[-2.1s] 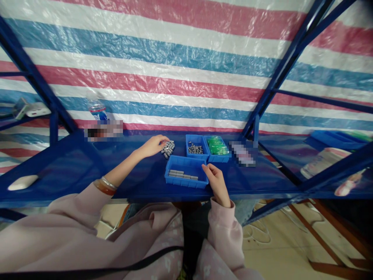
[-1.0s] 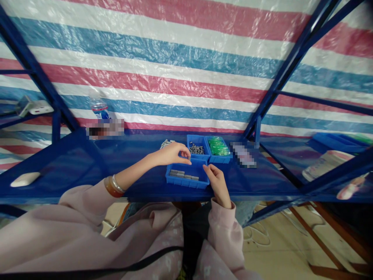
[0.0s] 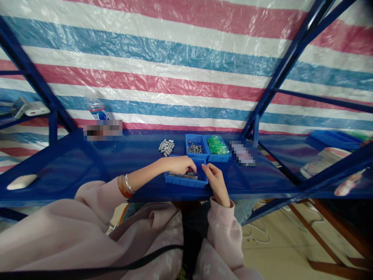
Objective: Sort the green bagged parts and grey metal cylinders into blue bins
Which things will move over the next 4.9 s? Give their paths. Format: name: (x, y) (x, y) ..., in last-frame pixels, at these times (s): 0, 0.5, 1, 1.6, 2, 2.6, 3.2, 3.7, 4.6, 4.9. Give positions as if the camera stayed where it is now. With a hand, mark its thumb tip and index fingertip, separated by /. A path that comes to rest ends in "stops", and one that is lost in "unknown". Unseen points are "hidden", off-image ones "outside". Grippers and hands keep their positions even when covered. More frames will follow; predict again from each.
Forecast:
grey metal cylinder: hidden hidden hidden (162, 155) (160, 162) (160, 162) (189, 159) (197, 172) (195, 174) (193, 174)
left hand: (187, 169)/(196, 176) (182, 168)/(193, 176) (182, 152)/(190, 154) (160, 159)/(169, 156) (162, 163)/(162, 163) (162, 162)/(159, 164) (190, 161)/(190, 162) (199, 175)/(199, 177) (196, 173)/(197, 177) (183, 157)/(187, 156)

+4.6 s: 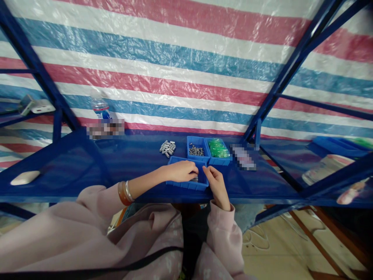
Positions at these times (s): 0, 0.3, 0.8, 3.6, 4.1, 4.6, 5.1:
left hand: (197, 176)/(197, 179) (184, 159)/(188, 158) (159, 154)/(161, 147) unknown
right hand: (203, 167)/(210, 178) (203, 166)/(211, 178) (203, 166)/(211, 177) (201, 172)/(206, 183) (203, 173)/(209, 185) (199, 170)/(206, 180) (199, 166)/(206, 177)

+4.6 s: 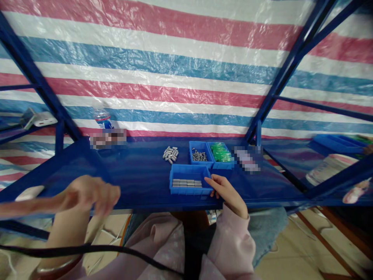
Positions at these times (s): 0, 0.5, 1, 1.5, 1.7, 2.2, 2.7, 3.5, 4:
grey metal cylinder: hidden (164, 154) (163, 156) (162, 156) (166, 152) (183, 175) (180, 176) stops
left hand: (63, 201)/(110, 203) (164, 159)/(166, 154) (165, 159)/(167, 155) (161, 159)/(164, 158) (168, 154)/(170, 151) (180, 175)/(181, 181) (182, 176)/(179, 181) (161, 151)/(166, 145) (164, 155)/(170, 148)

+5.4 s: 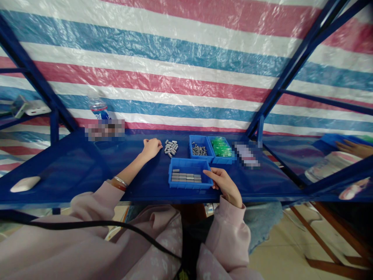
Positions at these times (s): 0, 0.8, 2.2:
grey metal cylinder: (161, 146) (188, 166) (183, 171)
left hand: (161, 146)/(161, 148) (188, 168)/(188, 169) (177, 169)/(186, 174)

